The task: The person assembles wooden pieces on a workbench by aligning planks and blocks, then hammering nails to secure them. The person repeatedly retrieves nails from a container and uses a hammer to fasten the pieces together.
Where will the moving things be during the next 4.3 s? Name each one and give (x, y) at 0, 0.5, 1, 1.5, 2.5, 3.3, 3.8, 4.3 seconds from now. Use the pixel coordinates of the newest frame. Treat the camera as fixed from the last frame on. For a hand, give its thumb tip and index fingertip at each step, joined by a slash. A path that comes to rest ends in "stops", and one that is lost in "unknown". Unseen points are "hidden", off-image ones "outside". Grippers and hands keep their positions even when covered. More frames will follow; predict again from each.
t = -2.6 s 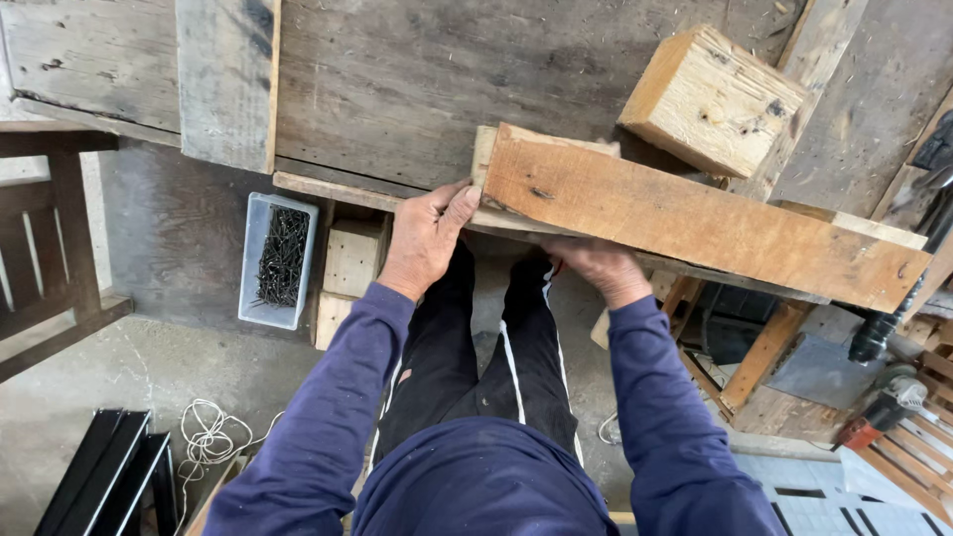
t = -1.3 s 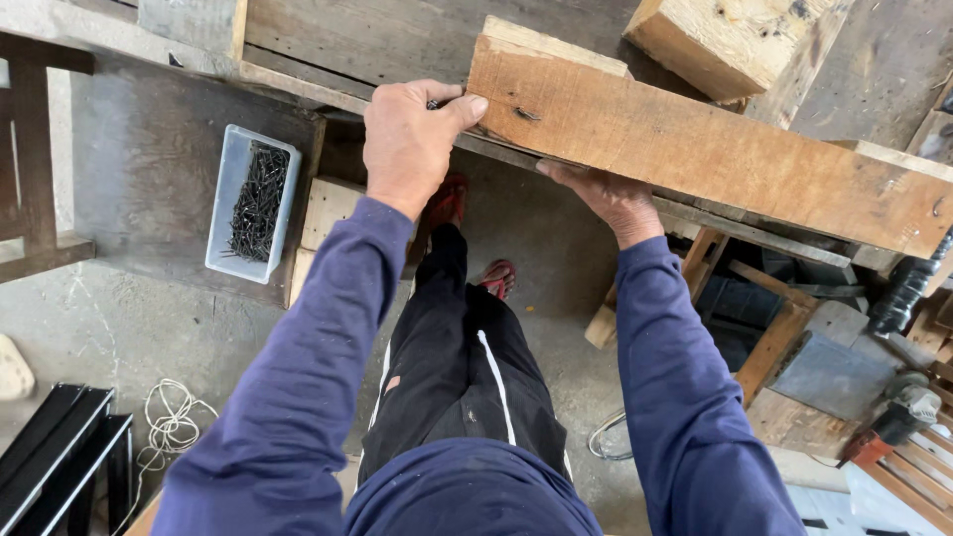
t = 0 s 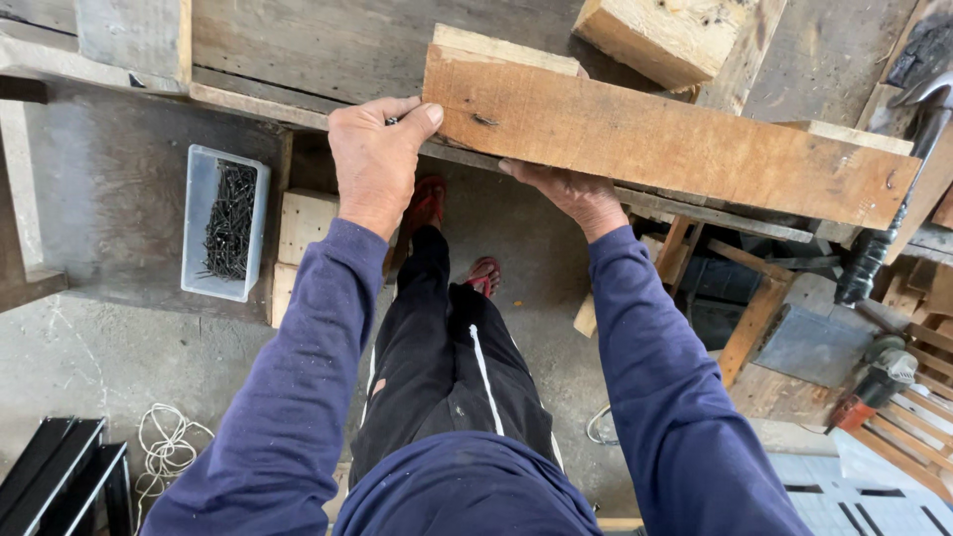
claw hammer with black handle: (902, 194) (902, 194) (902, 194) (886, 176) (617, 224) (681, 194) (673, 219) outside
bunch of dark nails: (393, 119) (394, 126) (436, 169) (629, 189) (517, 83) (538, 94) (479, 17) outside
left hand: (436, 109)/(428, 97) (438, 115)/(427, 104) (435, 139)/(459, 119) (627, 151)/(638, 146) (550, 84)/(544, 71) (560, 102)/(558, 87) (513, 8)/outside outside
right hand: (493, 157)/(484, 131) (502, 160)/(485, 133) (587, 247)/(610, 211) (854, 226)/(895, 196) (601, 308)/(598, 302) (630, 295)/(613, 291) (631, 326)/(613, 322) (815, 322)/(758, 285)

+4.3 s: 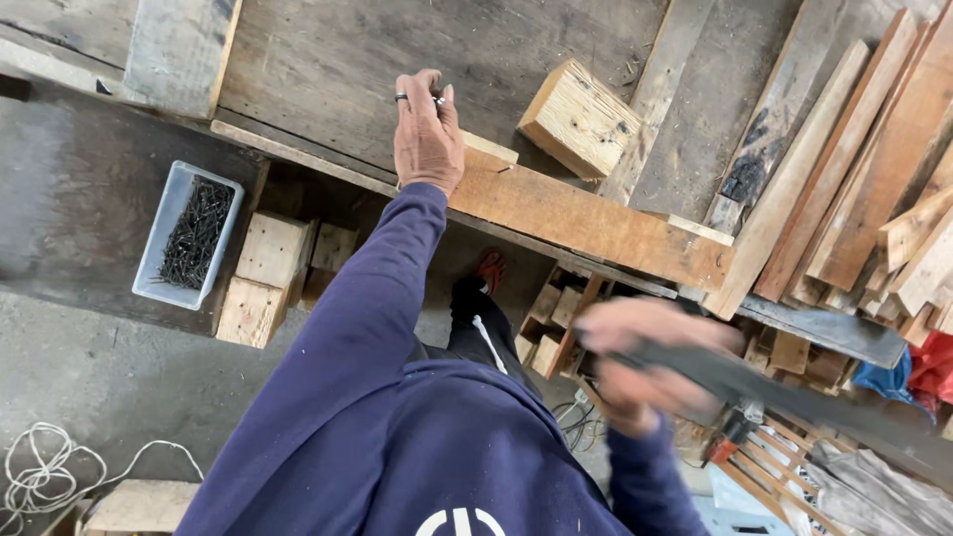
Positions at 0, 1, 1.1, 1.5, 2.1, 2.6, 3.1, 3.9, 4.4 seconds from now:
claw hammer with black handle: (789, 399) (879, 435) (574, 294) (565, 234) (527, 249) (530, 269) (514, 266) (510, 263) (527, 254)
bunch of dark nails: (439, 98) (432, 84) (429, 81) (389, 77) (417, 213) (402, 145) (424, 166) (443, 174) (439, 175)
left hand: (448, 86)/(435, 73) (442, 81)/(434, 71) (440, 76)/(433, 70) (403, 72)/(398, 45) (407, 182)/(410, 183) (423, 140)/(416, 138) (439, 167)/(435, 158) (443, 164)/(447, 162) (440, 155)/(448, 153)
right hand: (639, 336)/(614, 315) (811, 392)/(781, 355) (572, 310)/(566, 310) (536, 295)/(535, 298) (521, 305)/(516, 314) (516, 318)/(512, 325) (504, 318)/(504, 326) (504, 322)/(503, 330) (517, 325)/(512, 327)

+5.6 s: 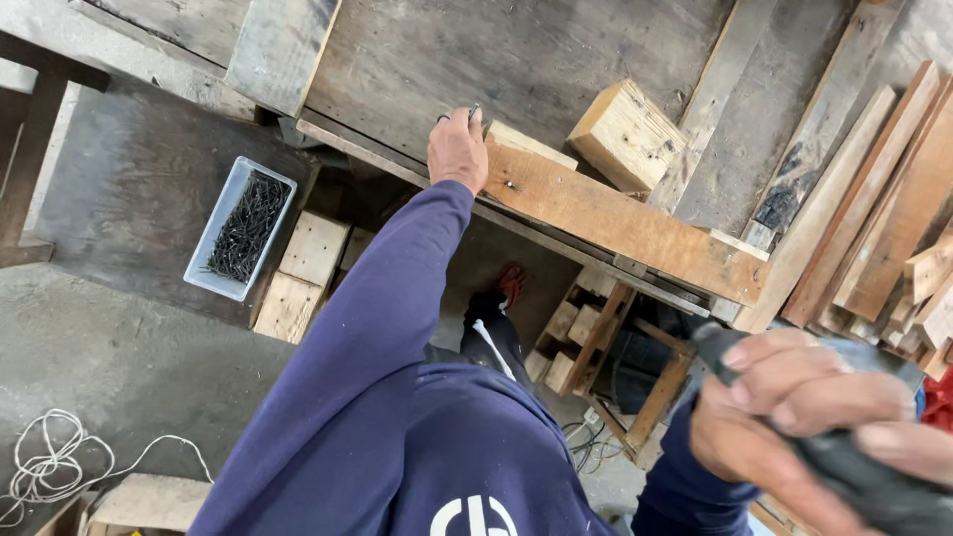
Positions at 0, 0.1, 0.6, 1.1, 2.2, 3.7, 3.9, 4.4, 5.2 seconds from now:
claw hammer with black handle: (849, 462) (723, 389) (766, 392) (760, 353) (764, 274) (754, 289) stops
pale wooden block with dark marks: (627, 137) (627, 137) (627, 137) (627, 137) (627, 137) (631, 192) (620, 191) (625, 205) (629, 206)
left hand: (481, 101)/(475, 106) (480, 99)/(474, 107) (478, 98)/(473, 106) (479, 101)/(473, 108) (558, 146)/(561, 162) (583, 171)/(575, 172) (597, 171)/(576, 173) (596, 205)/(574, 202) (555, 265)/(581, 183)
right hand: (799, 427)/(768, 367) (602, 319)/(592, 317) (628, 340)/(618, 313) (597, 344)/(589, 324) (758, 312)/(773, 315) (610, 283)/(592, 282) (586, 297)/(605, 282) (585, 286)/(597, 276) (585, 280)/(610, 263)

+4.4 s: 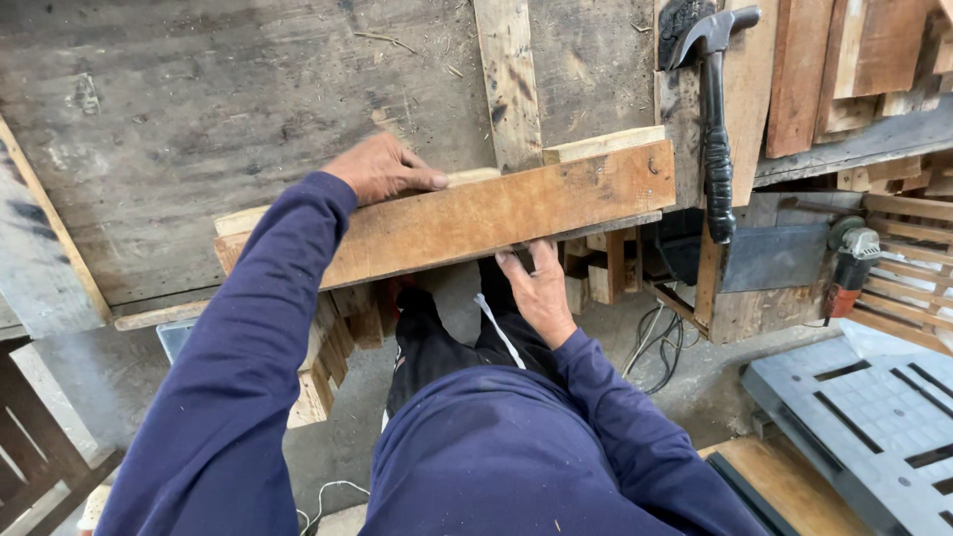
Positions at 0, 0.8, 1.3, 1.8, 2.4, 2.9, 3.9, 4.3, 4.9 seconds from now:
left hand: (444, 182)/(434, 183) (443, 272)/(410, 174) (444, 263)/(406, 166) (436, 255)/(397, 179) (433, 223)/(397, 151) (338, 153)/(348, 181) (411, 284)/(386, 179) (419, 285)/(387, 273) (416, 252)/(412, 238)
right hand: (503, 258)/(511, 238) (496, 255)/(511, 222) (641, 142)/(661, 106) (649, 151)/(663, 121) (638, 200)/(670, 166) (485, 241)/(513, 205) (485, 245)/(523, 199) (474, 245)/(498, 209) (485, 257)/(513, 204)

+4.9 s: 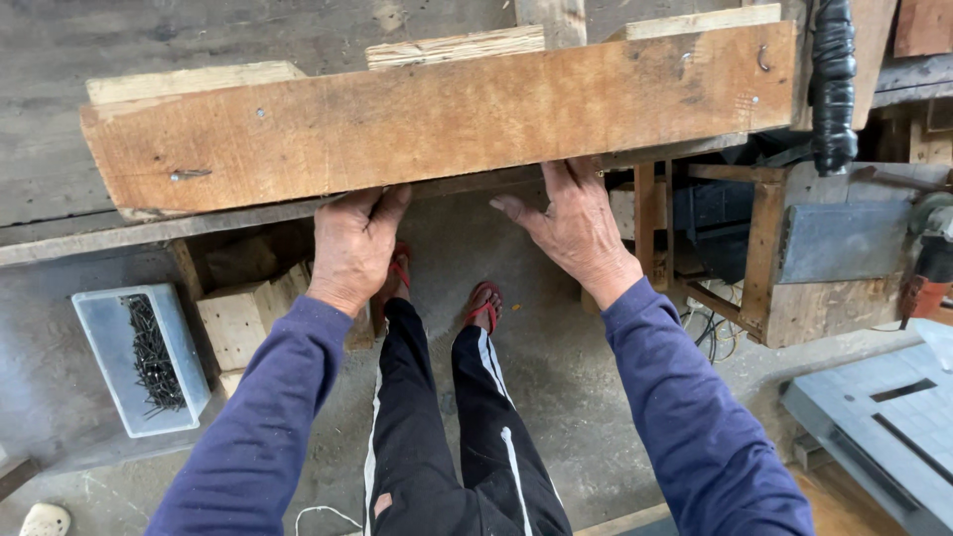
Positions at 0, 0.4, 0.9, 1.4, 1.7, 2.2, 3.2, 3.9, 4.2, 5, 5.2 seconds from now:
long orange-brown plank: (447, 121) (447, 121) (447, 121) (447, 121) (447, 121) (447, 121) (432, 111) (434, 113) (432, 114) stops
bunch of dark nails: hidden hidden hidden (175, 68) (202, 63) (234, 67) hidden hidden hidden hidden hidden
left hand: (404, 192)/(400, 175) (401, 189)/(393, 177) (403, 186)/(394, 179) (202, 35)/(210, 22) (224, 19)/(235, 24) (261, 23)/(262, 25) (388, 179)/(333, 69) (401, 205)/(353, 45) (406, 195)/(363, 40) (404, 201)/(359, 51) (406, 202)/(362, 50)
right hand: (497, 206)/(536, 133) (510, 226)/(539, 155) (516, 215)/(544, 146) (361, 286)/(366, 214) (346, 235)/(365, 184) (350, 240)/(366, 187) (605, 136)/(584, 143) (536, 200)/(559, 151) (527, 193)/(549, 150) (511, 194)/(548, 145) (507, 190)/(545, 139)

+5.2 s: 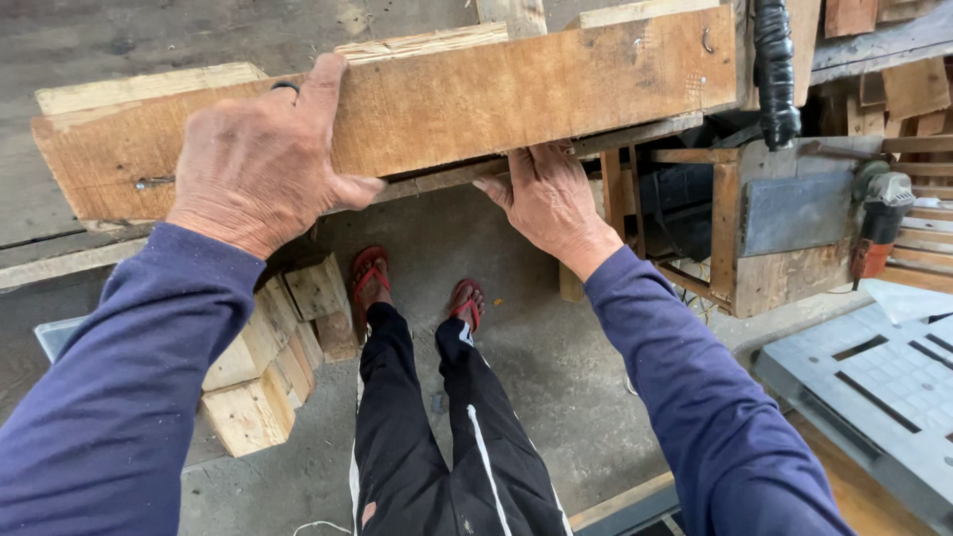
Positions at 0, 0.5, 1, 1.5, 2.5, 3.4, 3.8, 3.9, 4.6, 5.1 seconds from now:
claw hammer with black handle: (774, 52) (774, 52) (774, 52) (774, 52) (774, 52) (774, 52) (774, 52) (774, 52) outside outside
long orange-brown plank: (395, 113) (397, 114) (415, 103) stops
bunch of dark nails: hidden hidden (275, 97) (304, 97) (269, 44) (465, 335) (470, 342) (470, 331) (467, 298) (413, 221)
left hand: (381, 202)/(326, 54) (385, 199)/(334, 45) (311, 89)/(285, 14) (327, 86)/(315, 40) (277, 27)/(288, 16) (454, 287)/(470, 281) (460, 291)/(465, 305) (466, 285)/(468, 301) (470, 279)/(473, 279) (454, 214)/(448, 205)
right hand: (479, 184)/(511, 132) (482, 183)/(521, 143) (456, 265)/(474, 204) (321, 230)/(328, 173) (377, 366)/(386, 341) (512, 305)/(498, 299) (501, 309)/(483, 302) (503, 302)/(486, 295) (770, 79)/(769, 62) (738, 35)/(765, 21)

